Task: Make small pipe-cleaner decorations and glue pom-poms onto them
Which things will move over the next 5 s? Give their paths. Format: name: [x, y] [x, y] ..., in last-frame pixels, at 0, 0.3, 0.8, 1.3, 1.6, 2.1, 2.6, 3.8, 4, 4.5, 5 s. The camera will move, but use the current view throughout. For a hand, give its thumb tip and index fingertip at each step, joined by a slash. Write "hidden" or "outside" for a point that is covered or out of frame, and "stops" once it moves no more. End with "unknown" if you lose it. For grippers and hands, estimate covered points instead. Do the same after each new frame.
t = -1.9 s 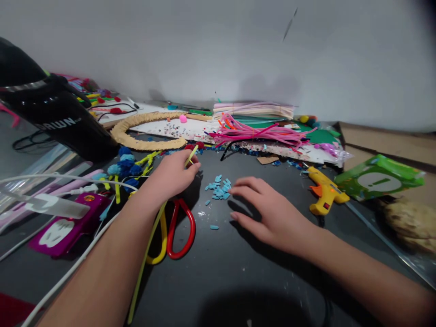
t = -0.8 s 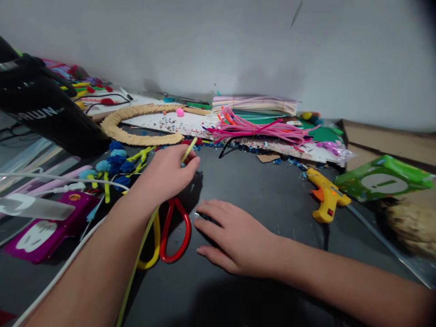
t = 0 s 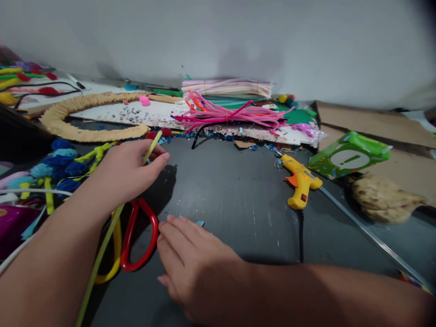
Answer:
yellow-green pipe cleaner: [117, 216] [114, 214] [119, 238] [131, 230] [125, 227] [135, 232] [130, 250] [234, 206] [240, 185] [222, 183] [224, 179]
pile of light blue pipe-cleaner snippets: [200, 223] [190, 233] [168, 256] [168, 256] [141, 287] [168, 215] [178, 213] hidden hidden hidden hidden
left hand: [170, 158]/[163, 160] [166, 151]/[159, 163] [181, 161]/[179, 172] [175, 162]/[179, 165] [154, 145]/[162, 146] [140, 138]/[148, 138] [180, 169]/[185, 168] [248, 224]/[248, 213] [241, 215]/[237, 208] [233, 204]/[229, 186] [231, 204]/[228, 175]
right hand: [162, 282]/[155, 243] [161, 288]/[157, 245] [217, 198]/[234, 210] [175, 262]/[180, 235] outside/[154, 298] [167, 223]/[164, 206] [205, 190]/[208, 196] [347, 164]/[327, 161] [331, 163]/[318, 162] [276, 193]/[269, 183] [268, 187]/[279, 149]

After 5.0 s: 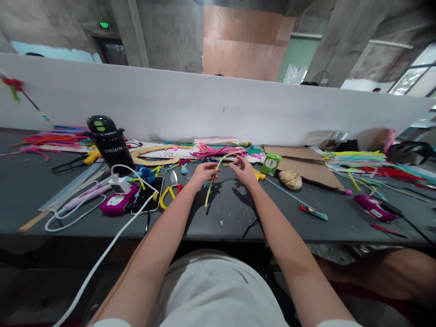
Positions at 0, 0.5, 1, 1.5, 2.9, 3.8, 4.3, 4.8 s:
yellow-green pipe cleaner: [218, 166] [210, 181] [220, 183] [221, 188] [206, 190] stops
left hand: [221, 171]/[219, 166] [224, 169]/[222, 173] [222, 169]/[220, 173] [222, 168]/[220, 172] [224, 172]/[219, 170] [225, 174]/[222, 172] stops
right hand: [232, 165]/[236, 156] [233, 166]/[231, 165] [224, 172]/[222, 170] [221, 176]/[217, 175] [224, 170]/[221, 171] [223, 175]/[221, 175] stops

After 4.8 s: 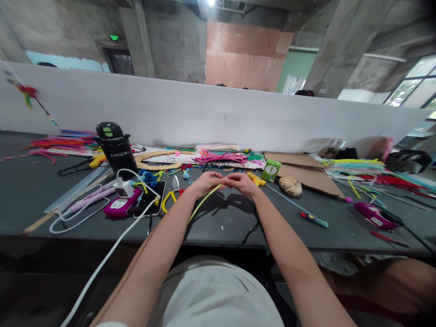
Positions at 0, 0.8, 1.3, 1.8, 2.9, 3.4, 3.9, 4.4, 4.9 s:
yellow-green pipe cleaner: [207, 196] [208, 199] [211, 197] [223, 184] [219, 175] [222, 184] [223, 186] [215, 187] [227, 184]
left hand: [229, 180]/[223, 179] [226, 186]/[224, 182] [224, 181]/[223, 177] [218, 170]/[216, 167] [219, 168]/[216, 168] [222, 173]/[222, 168] [225, 178]/[228, 171] [229, 178]/[228, 176] [222, 181]/[226, 181]
right hand: [227, 182]/[223, 182] [226, 184]/[226, 185] [225, 177]/[223, 179] [220, 181]/[219, 181] [219, 178]/[218, 179] [222, 177]/[222, 182] [224, 173]/[225, 175] [228, 171]/[229, 174] [225, 176]/[229, 182]

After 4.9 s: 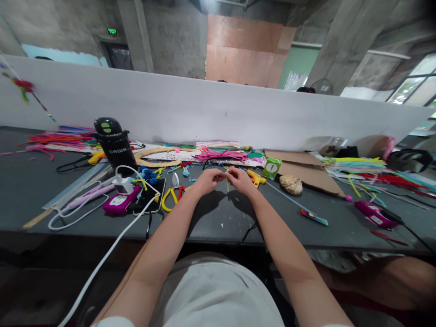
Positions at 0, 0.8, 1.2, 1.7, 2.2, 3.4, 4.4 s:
yellow-green pipe cleaner: [227, 182] [221, 163] [218, 161] [228, 163] [231, 163] [234, 168] [240, 171]
left hand: [222, 179]/[226, 179] [217, 163]/[209, 162] [225, 168]/[224, 169] [225, 176]/[228, 175] [227, 180]/[231, 178] [226, 171]/[225, 176] [226, 176]/[223, 182]
right hand: [225, 174]/[229, 179] [230, 168]/[230, 172] [227, 169]/[228, 173] [224, 173]/[226, 177] [225, 174]/[227, 177] [229, 170]/[229, 169] [225, 177]/[223, 174]

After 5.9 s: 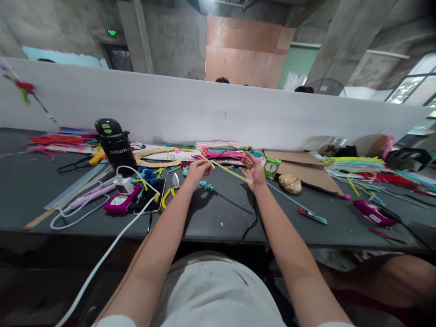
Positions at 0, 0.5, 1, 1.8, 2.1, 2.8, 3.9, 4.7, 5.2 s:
yellow-green pipe cleaner: [222, 167] [224, 174] [218, 170] [219, 171] [218, 170] [219, 169] [217, 169] [220, 171] [222, 178]
left hand: [213, 163]/[212, 167] [221, 172]/[219, 176] [221, 171]/[220, 175] [222, 173]/[222, 176] [222, 172]/[221, 174] [222, 170]/[221, 173] [220, 167]/[218, 170] [217, 166]/[216, 167] [221, 179]/[219, 182]
right hand: [252, 157]/[244, 151] [228, 169]/[225, 159] [223, 173]/[221, 171] [223, 173]/[221, 174] [222, 173]/[220, 173] [224, 171]/[222, 168] [223, 174]/[218, 169] [223, 173]/[224, 177] [223, 179]/[224, 183]

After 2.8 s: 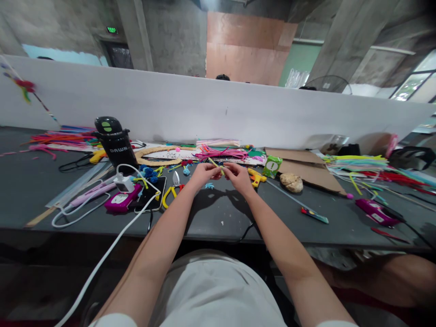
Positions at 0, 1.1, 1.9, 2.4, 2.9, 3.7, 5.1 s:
yellow-green pipe cleaner: [219, 168] [217, 167] [220, 169] [222, 177] [222, 181] [225, 177] [225, 178]
left hand: [223, 169]/[222, 172] [221, 166]/[219, 169] [218, 165]/[217, 166] [222, 178]/[220, 181] [222, 183]/[219, 183] [225, 179]/[225, 179] [226, 177]/[220, 184]
right hand: [225, 170]/[222, 166] [224, 173]/[218, 167] [224, 172]/[225, 176] [224, 178]/[225, 181] stops

